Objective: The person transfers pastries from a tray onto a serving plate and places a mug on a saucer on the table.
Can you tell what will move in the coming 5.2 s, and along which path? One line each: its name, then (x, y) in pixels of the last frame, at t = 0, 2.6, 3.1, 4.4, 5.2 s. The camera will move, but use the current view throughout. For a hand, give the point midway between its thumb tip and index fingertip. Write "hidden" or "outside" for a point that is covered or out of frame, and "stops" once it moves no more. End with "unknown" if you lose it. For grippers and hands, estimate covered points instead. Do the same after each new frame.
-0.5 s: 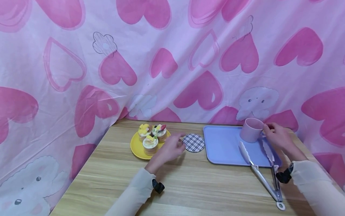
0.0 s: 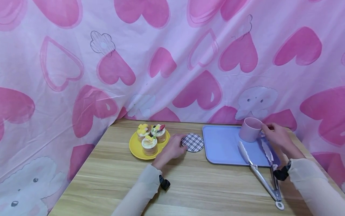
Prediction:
pink mug: (250, 130) (242, 124) (233, 124) (214, 128) (205, 131)
right hand: (267, 126) (256, 122) (246, 122) (228, 127) (217, 129)

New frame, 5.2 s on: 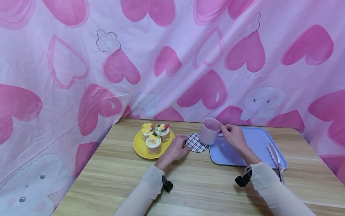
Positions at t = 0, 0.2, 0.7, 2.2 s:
pink mug: (210, 131) (207, 132) (203, 133) (200, 134)
right hand: (222, 129) (219, 129) (217, 132) (211, 131)

